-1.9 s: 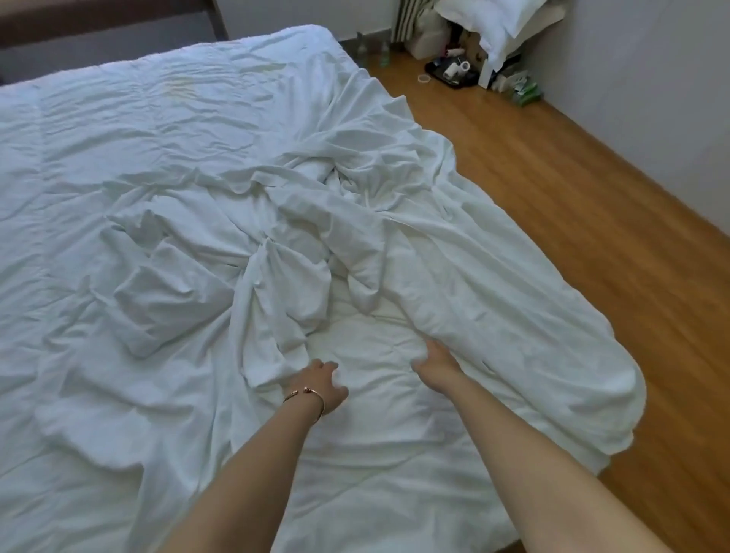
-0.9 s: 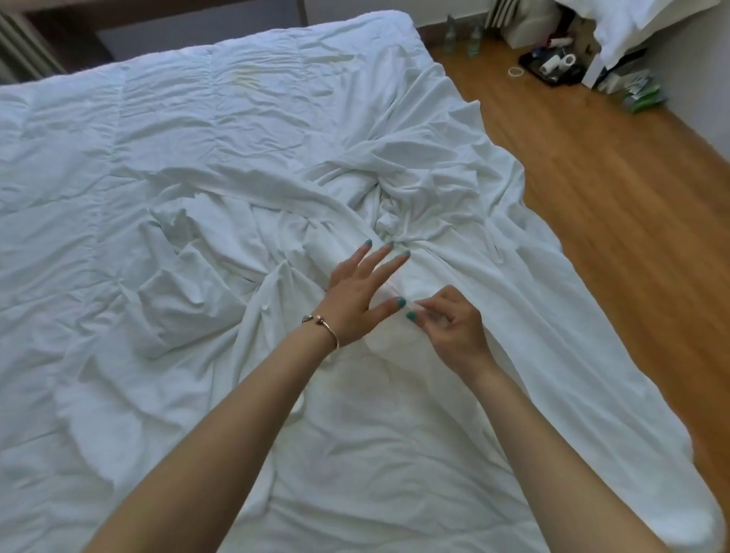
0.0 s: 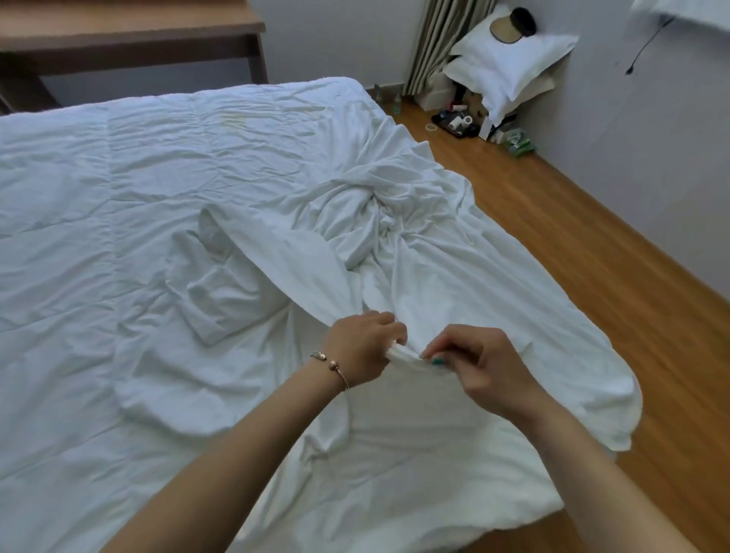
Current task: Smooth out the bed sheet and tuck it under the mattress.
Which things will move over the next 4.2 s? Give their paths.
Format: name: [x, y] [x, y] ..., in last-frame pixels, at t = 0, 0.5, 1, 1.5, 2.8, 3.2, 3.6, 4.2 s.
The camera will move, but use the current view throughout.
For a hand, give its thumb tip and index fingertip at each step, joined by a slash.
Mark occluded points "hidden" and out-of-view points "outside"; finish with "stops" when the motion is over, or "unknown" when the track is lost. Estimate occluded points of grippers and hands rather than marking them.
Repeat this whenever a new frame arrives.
white bed sheet: [365, 268] [378, 272] [399, 270] [377, 281] [301, 381] [202, 439] [176, 435] [181, 431]
left hand: [382, 343]/[396, 336] [396, 332]/[408, 320] [469, 351]/[457, 338] [410, 397]/[405, 375] outside outside outside outside
right hand: [444, 353]/[427, 361] [486, 349]/[461, 336] [494, 356]/[460, 345] [408, 427]/[387, 358] outside outside outside/[60, 535] outside

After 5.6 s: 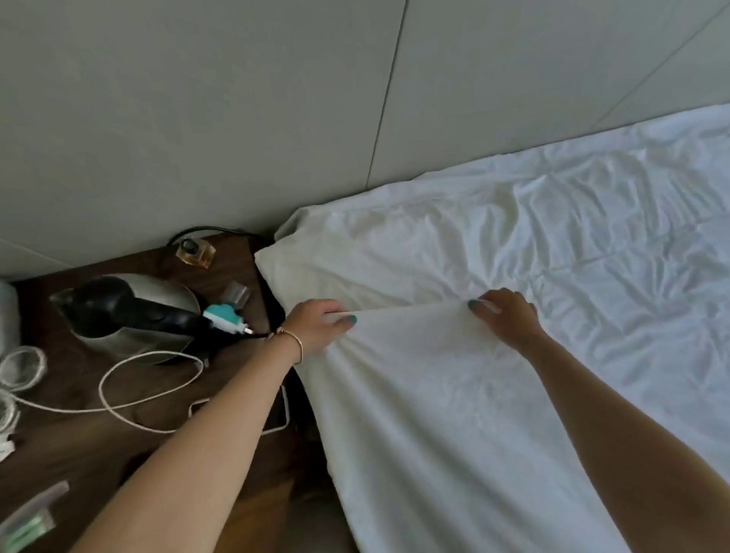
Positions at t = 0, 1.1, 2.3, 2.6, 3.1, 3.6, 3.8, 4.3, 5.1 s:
white bed sheet: [468, 445] [433, 330] outside outside outside outside outside outside outside
left hand: [355, 319]/[343, 325] [279, 238]/[277, 229] outside outside outside outside outside outside outside
right hand: [470, 302]/[474, 305] [437, 204]/[458, 196] outside outside outside outside outside outside outside

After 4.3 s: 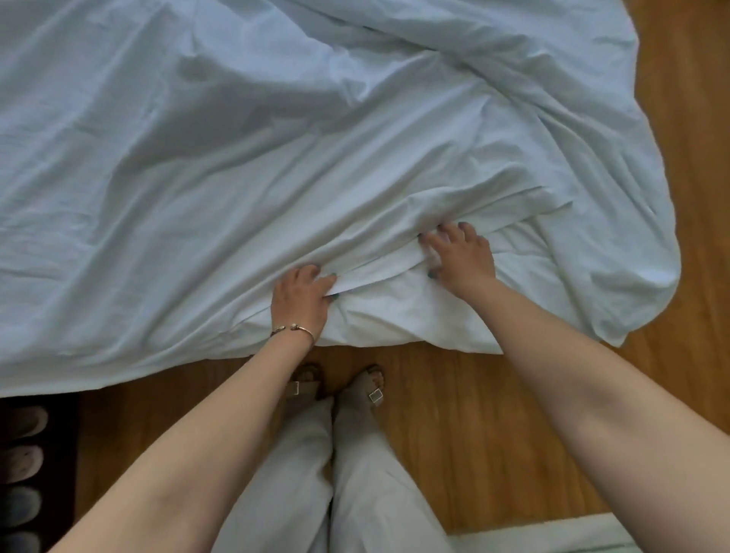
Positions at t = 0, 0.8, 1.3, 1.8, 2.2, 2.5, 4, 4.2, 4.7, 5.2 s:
white bed sheet: [297, 143] [322, 134] [425, 175] [483, 161] [550, 183] [590, 168] outside outside outside outside
left hand: [329, 293]/[332, 276] [383, 379]/[382, 370] [545, 314]/[571, 263] [549, 306]/[569, 278] [624, 380]/[641, 363] [676, 356]/[652, 343] [602, 42]/[572, 55] [589, 23]/[557, 29] [549, 58]/[515, 51] outside/[564, 16]
right hand: [432, 270]/[425, 236] [472, 353]/[471, 331] [606, 339]/[625, 286] [684, 340]/[661, 302] outside/[701, 334] outside/[688, 321] outside outside outside outside

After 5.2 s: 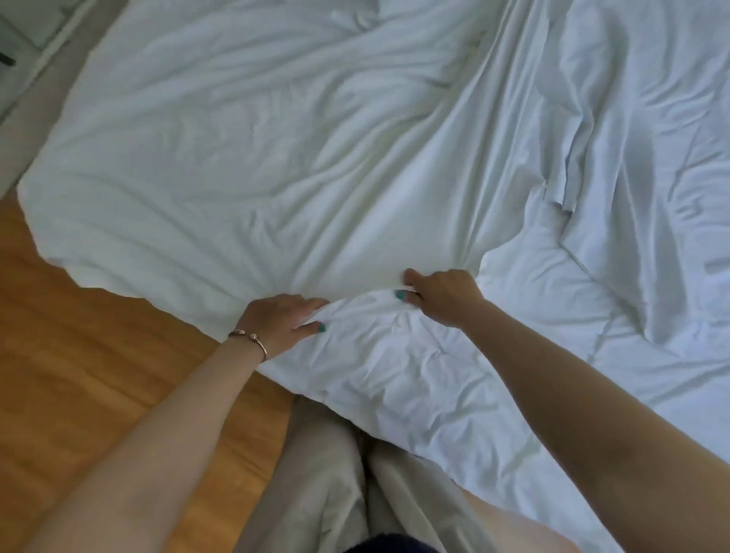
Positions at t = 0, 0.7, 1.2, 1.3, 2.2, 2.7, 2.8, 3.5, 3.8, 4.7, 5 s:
white bed sheet: [354, 131] [350, 154] [410, 147] [410, 147] [475, 198] [566, 395] [582, 418] [599, 386] [542, 347] [395, 188] [395, 188]
left hand: [324, 321]/[327, 297] [390, 376]/[378, 342] [523, 303]/[507, 256] [531, 284]/[519, 238] [525, 398]/[517, 364] outside/[518, 549] outside outside outside/[562, 526] outside/[458, 511] outside/[646, 517]
right hand: [398, 289]/[410, 275] [467, 375]/[464, 331] [581, 274]/[598, 230] [592, 264]/[614, 220] [708, 389]/[675, 359] outside outside outside outside outside/[599, 550] outside

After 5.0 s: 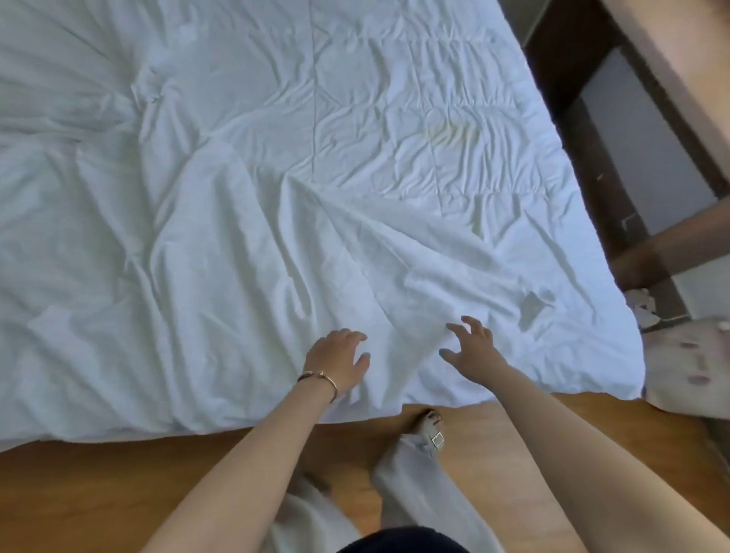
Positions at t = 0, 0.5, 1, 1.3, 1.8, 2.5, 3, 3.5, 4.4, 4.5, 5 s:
white bed sheet: [171, 234] [420, 207] [548, 203] [575, 191] [564, 173] [596, 169] outside outside outside stops
left hand: [366, 349]/[364, 333] [452, 245]/[465, 220] [456, 252]/[445, 246] [489, 225]/[473, 226] [480, 229]/[496, 218] [490, 177]/[484, 174] [643, 212]/[637, 207] [657, 216]/[648, 218] [635, 278]/[631, 274] [612, 304]/[605, 291] [622, 300]/[612, 279]
right hand: [443, 350]/[448, 323] [515, 301]/[534, 265] [534, 299]/[531, 297] [522, 295]/[528, 274] [502, 250]/[509, 237] [567, 295]/[584, 296] [697, 361]/[696, 365] [668, 362]/[674, 368] [668, 338]/[675, 331] [606, 327]/[613, 315] [645, 352]/[635, 331]

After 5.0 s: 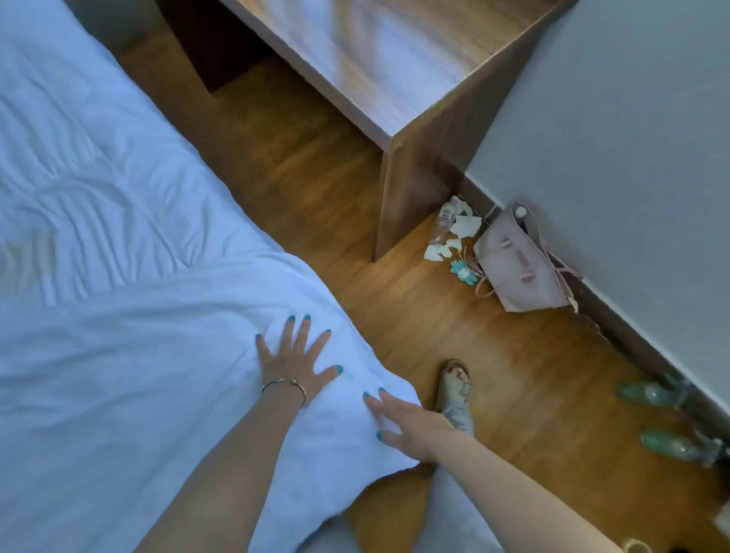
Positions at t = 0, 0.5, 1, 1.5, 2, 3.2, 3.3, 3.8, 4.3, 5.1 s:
white bed sheet: [160, 405] [160, 405] [160, 405] [160, 405] [160, 405] outside outside outside outside outside
left hand: [338, 360]/[325, 325] [409, 359]/[384, 349] [249, 278]/[232, 289] [75, 234]/[51, 245] outside outside outside outside outside outside
right hand: [379, 429]/[369, 390] [439, 346]/[435, 328] [281, 245]/[295, 247] [98, 217]/[93, 225] outside outside outside outside outside outside

